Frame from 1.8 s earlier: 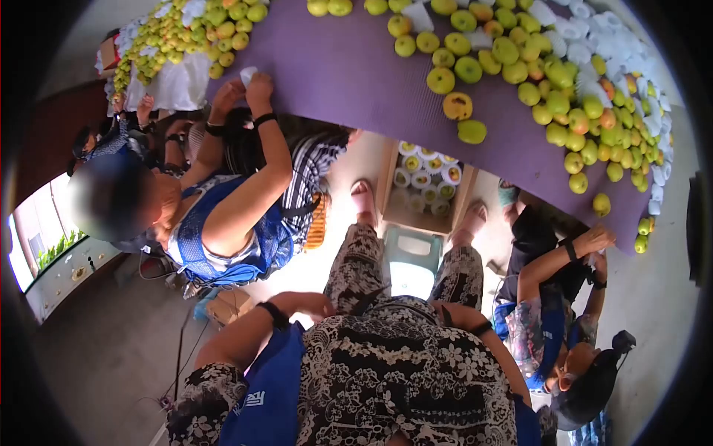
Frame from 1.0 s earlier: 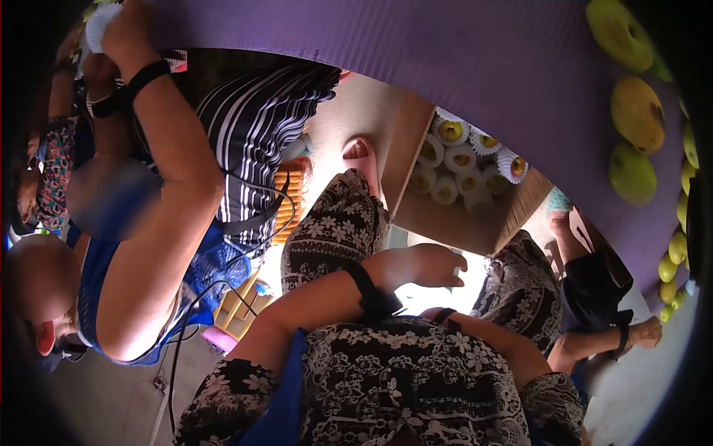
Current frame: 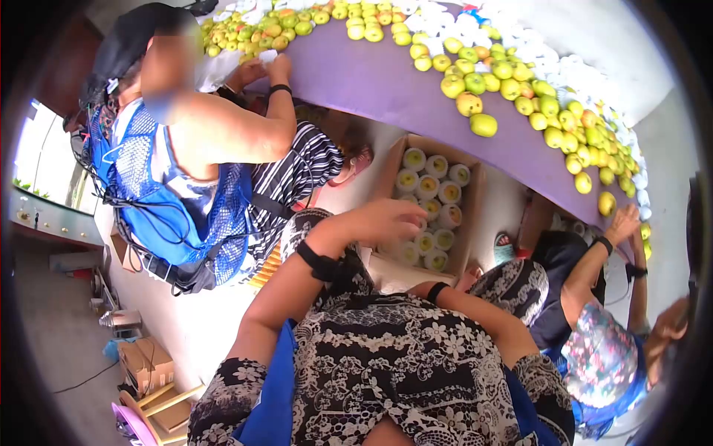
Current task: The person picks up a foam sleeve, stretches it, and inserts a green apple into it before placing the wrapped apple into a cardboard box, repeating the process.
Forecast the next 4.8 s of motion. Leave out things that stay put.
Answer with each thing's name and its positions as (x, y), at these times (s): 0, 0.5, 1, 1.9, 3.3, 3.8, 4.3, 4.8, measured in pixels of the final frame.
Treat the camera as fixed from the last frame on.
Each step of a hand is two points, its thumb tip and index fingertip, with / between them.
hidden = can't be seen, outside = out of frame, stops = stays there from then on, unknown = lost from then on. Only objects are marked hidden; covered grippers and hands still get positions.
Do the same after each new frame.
white foam net sleeve: (433, 47) (433, 47) (433, 47) (433, 47) (407, 38) (438, 96) (448, 102) (439, 93)
left hand: (414, 232)/(424, 216) (434, 314)/(445, 306) outside (422, 135)/(424, 129) (383, 88)/(384, 84) (429, 100)/(423, 82) (430, 109)/(434, 97) (413, 89)/(417, 75)
right hand: (397, 304)/(396, 307) (400, 302)/(402, 305) (416, 216)/(414, 222) (632, 391)/(637, 412) (433, 40)/(425, 38) (442, 109)/(449, 102) (467, 101)/(468, 102) (465, 93)/(458, 83)

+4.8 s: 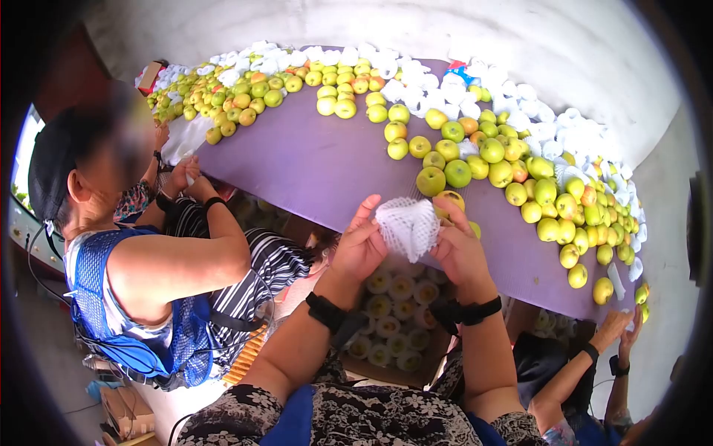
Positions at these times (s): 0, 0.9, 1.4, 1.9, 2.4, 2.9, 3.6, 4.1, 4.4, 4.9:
white foam net sleeve: (408, 226) (412, 253) (427, 267) (426, 266) (420, 268) (438, 271) (435, 267) (434, 292) (442, 282) (447, 273)
left hand: (375, 219)/(382, 196) (413, 280)/(420, 259) (422, 309)/(424, 305) (417, 308)/(422, 302) (422, 303)/(430, 294) (435, 304)/(429, 308) (434, 305)/(434, 304) (432, 265)/(437, 248) (483, 244)/(504, 230) outside
right hand: (441, 224)/(434, 206) (408, 243)/(401, 218) (443, 231)/(436, 248) (451, 249)/(424, 237) (426, 250)/(420, 252) (466, 227)/(457, 235) (454, 229)/(441, 242) (450, 252)/(418, 237) (482, 233)/(463, 220) (476, 240)/(453, 244)

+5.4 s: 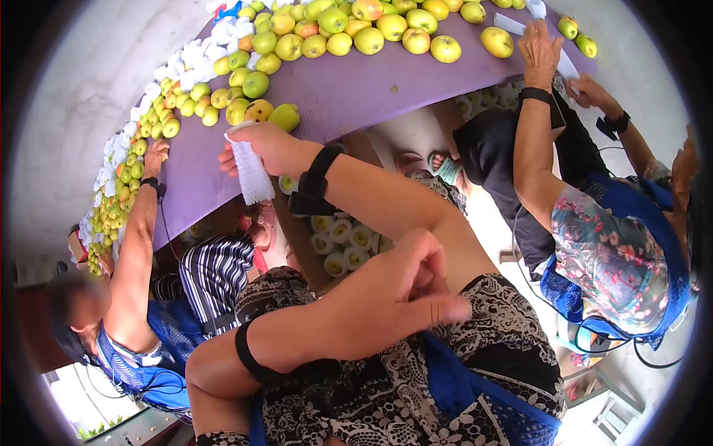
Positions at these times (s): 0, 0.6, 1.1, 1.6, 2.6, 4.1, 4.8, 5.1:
white foam net sleeve: (252, 167) (256, 186) (257, 191) (251, 191) (214, 185) (184, 160) (195, 162) (202, 174)
left hand: (444, 308)/(434, 290) (394, 349)/(420, 356) (375, 385)/(437, 396) (347, 366)/(397, 375) (248, 192)/(250, 179) (189, 186)/(182, 172) (205, 181)/(198, 178) (198, 181)/(193, 183)
right hand: (228, 132)/(226, 148) (228, 160)/(228, 171) (230, 164)/(232, 176) (224, 170)/(225, 180) (197, 195)/(195, 193) (205, 154)/(205, 132) (214, 171)/(212, 167) (218, 179)/(216, 174)

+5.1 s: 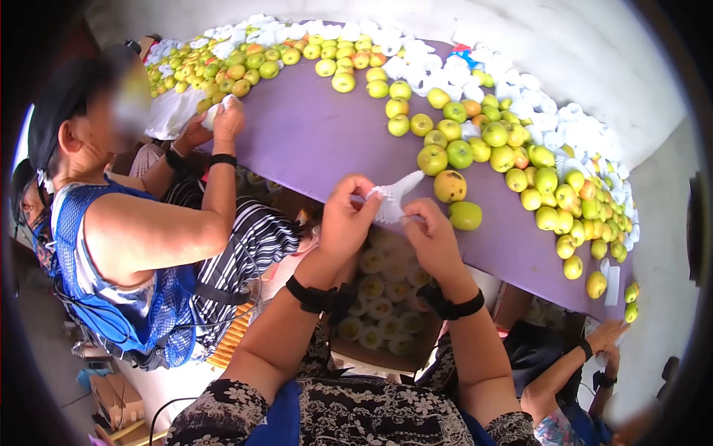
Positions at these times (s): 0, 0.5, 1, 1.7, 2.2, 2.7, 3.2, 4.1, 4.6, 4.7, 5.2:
white foam net sleeve: (393, 196) (381, 180) (361, 170) (360, 170) (348, 164) (331, 160) (308, 151) (298, 148) (294, 149) (303, 153) (362, 168)
yellow-green apple with orange blush: hidden hidden hidden hidden hidden hidden hidden (388, 126) (372, 144) (388, 158) (379, 212)
green apple: hidden hidden hidden hidden (489, 135) (407, 182) (412, 179) stops
left hand: (380, 195)/(372, 190) (361, 182)/(353, 180) (337, 175)/(329, 174) (336, 172)/(327, 173) (323, 166)/(314, 167) (306, 165)/(299, 164) (287, 160)/(280, 160) (276, 158)/(271, 159) (276, 158)/(270, 162) (290, 159)/(284, 163) (351, 177)/(340, 175)
right hand: (405, 222)/(406, 214) (446, 212)/(445, 209) (523, 192)/(539, 169) (490, 172)/(497, 150) (492, 146)/(489, 123) (414, 190)/(402, 170) (398, 136)/(399, 109) (390, 142)/(382, 117) (377, 153)/(374, 134) (403, 159)/(387, 150) (381, 238)/(383, 190)

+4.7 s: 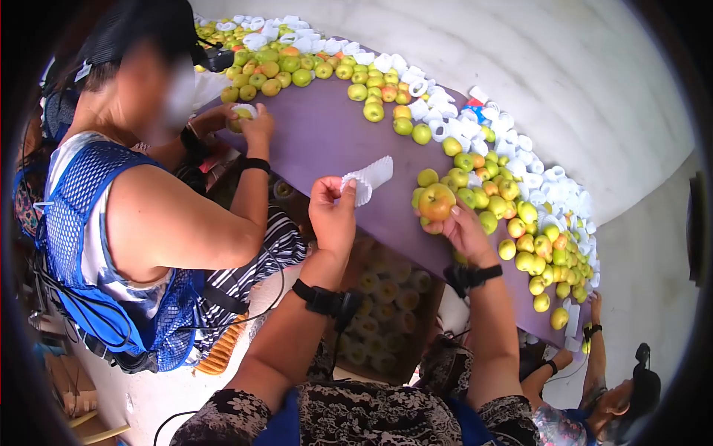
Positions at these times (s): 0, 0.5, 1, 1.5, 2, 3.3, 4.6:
white foam net sleeve: (367, 180) (412, 205) (417, 205) (424, 210) (427, 213) (442, 224) (432, 263)
yellow-green apple with orange blush: (437, 202) (429, 245) (439, 232) (441, 234) (431, 235) (443, 238) (424, 271)
left hand: (352, 182)/(345, 184) (401, 210)/(394, 207) (420, 219)/(421, 211) (434, 241)/(436, 238) (415, 212)/(443, 219) (426, 229)/(444, 228) (430, 295)/(424, 236)
right hand: (452, 206)/(434, 194) (431, 267)/(431, 227) (435, 250)/(447, 220) (422, 248)/(445, 220) (422, 257)/(449, 228) (442, 254)/(460, 232) (487, 284)/(487, 278)

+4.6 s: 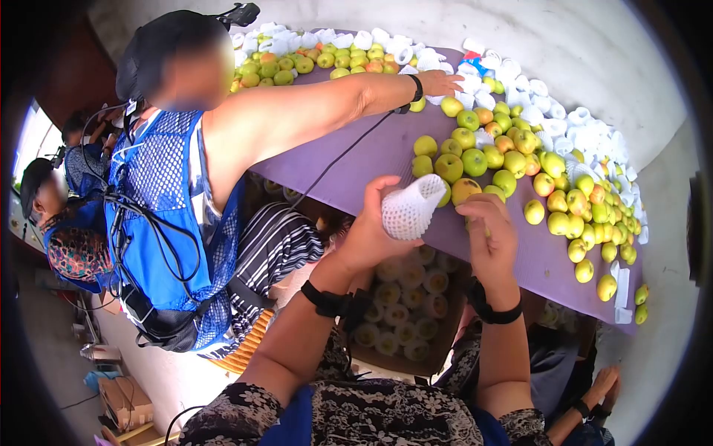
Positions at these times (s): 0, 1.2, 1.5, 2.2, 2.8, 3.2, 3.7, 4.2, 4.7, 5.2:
white foam net sleeve: (411, 207) (422, 233) (428, 231) (407, 190) (409, 186) (414, 187) (413, 188) (420, 200) stops
yellow-green apple with orange blush: (404, 216) (420, 234) (430, 233) (409, 185) (411, 181) (416, 182) (415, 186) (426, 201) (422, 203) (425, 195)
left hand: (418, 243)/(395, 180) (415, 245)/(413, 206) (432, 249)/(423, 190) (431, 218)/(391, 168) (421, 214)/(400, 165) (424, 215)/(404, 163) (423, 212)/(404, 165) (421, 223)/(421, 166) (421, 223)/(421, 161) (419, 221)/(417, 168)
right hand: (472, 219)/(464, 208) (441, 258)/(431, 225) (436, 257)/(429, 215) (431, 216)/(440, 189) (442, 210)/(444, 200) (446, 206)/(448, 195) (430, 207)/(439, 174) (424, 214)/(426, 173) (417, 216)/(413, 190) (434, 189)/(422, 184)

